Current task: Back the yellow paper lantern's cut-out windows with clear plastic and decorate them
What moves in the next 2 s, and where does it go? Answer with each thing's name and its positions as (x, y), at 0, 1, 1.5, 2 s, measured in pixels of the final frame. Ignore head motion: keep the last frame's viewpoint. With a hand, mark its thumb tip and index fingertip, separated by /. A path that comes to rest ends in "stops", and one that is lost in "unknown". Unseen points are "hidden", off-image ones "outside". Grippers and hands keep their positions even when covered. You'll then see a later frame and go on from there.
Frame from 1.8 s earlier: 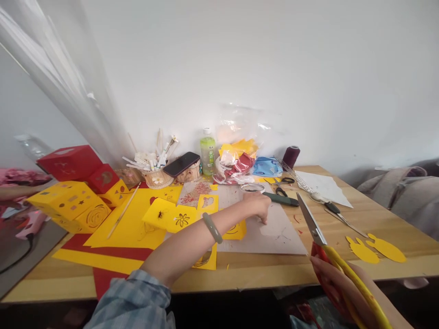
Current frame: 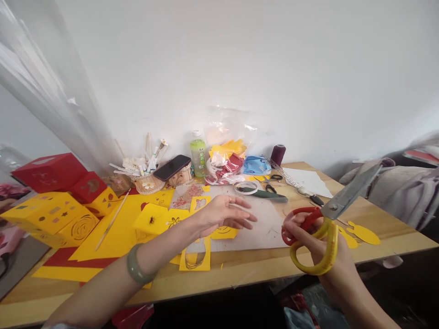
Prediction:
large scissors with red and yellow handles: (327, 216) (240, 211) (250, 191) (236, 209)
small clear plastic square: (264, 222) (205, 211) (207, 207) (207, 202)
left hand: (254, 216)/(251, 210) (205, 228)/(209, 233) (202, 229)/(205, 235) (202, 227)/(206, 230)
right hand: (282, 219)/(294, 225) (237, 221)/(241, 227) (230, 208)/(239, 210) (234, 217)/(238, 222)

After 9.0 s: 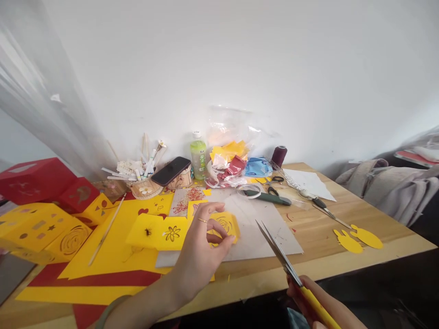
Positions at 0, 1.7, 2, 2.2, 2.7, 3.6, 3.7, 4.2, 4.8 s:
large scissors with red and yellow handles: hidden hidden (293, 271) (291, 267) (304, 238) (285, 228) (277, 218) (260, 210) (258, 207)
small clear plastic square: (248, 239) (259, 249) (259, 249) (258, 247) (256, 233) (220, 226) stops
left hand: (229, 235)/(223, 211) (250, 266)/(239, 234) (250, 268)/(243, 235) (252, 269)/(244, 236) (240, 239)/(241, 217) (205, 229)/(208, 218) (201, 229)/(205, 217) (207, 233)/(212, 221) (211, 233)/(213, 222)

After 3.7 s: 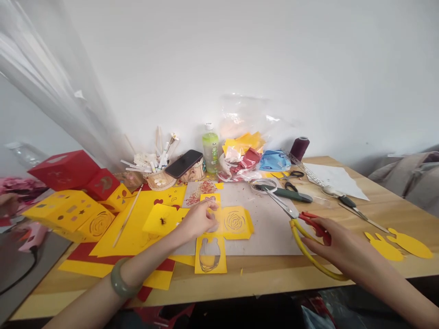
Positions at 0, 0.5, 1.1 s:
large scissors with red and yellow handles: (296, 217) (277, 207) (275, 203)
left hand: (214, 222)/(218, 211) (220, 227)/(224, 215) (224, 227)/(225, 216)
right hand: (302, 233)/(304, 222) (285, 216)/(281, 207) (249, 234)/(244, 224)

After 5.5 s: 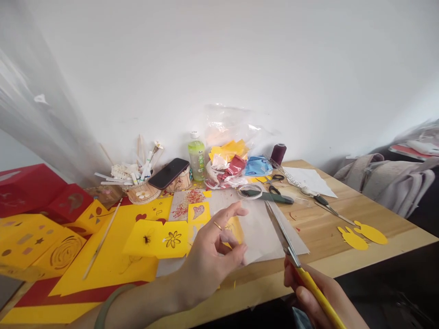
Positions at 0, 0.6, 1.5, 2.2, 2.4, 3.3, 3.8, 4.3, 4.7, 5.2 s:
large scissors with red and yellow handles: hidden (297, 262) (299, 240) (277, 227) (291, 219) (308, 208) (291, 252) (287, 253) (285, 253) (282, 249)
small clear plastic square: (258, 234) (264, 241) (225, 224) (224, 230) (226, 226) (254, 218) (242, 206) (243, 208) (244, 208) (248, 215)
left hand: (244, 245)/(242, 205) (253, 259)/(250, 215) (213, 227)/(217, 205) (217, 234)/(218, 219) (224, 233)/(219, 199) (240, 219)/(244, 207) (233, 215)/(219, 175) (238, 222)/(223, 178) (239, 223)/(223, 179) (244, 233)/(229, 185)

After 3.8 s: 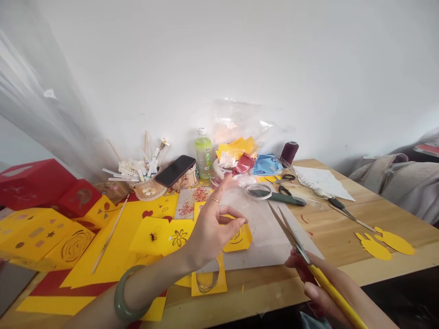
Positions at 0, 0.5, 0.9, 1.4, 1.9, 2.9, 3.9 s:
large scissors with red and yellow handles: (307, 261) (303, 262) (300, 262) (298, 258) (298, 254) (284, 208) (280, 210)
small clear plastic square: (254, 208) (255, 211) (257, 212) (261, 219) (264, 227) (226, 205) (229, 227)
left hand: (244, 218)/(229, 174) (249, 226)/(233, 178) (250, 227)/(234, 179) (256, 239)/(240, 186) (263, 251)/(251, 197) (226, 209)/(231, 198) (215, 232)/(221, 236)

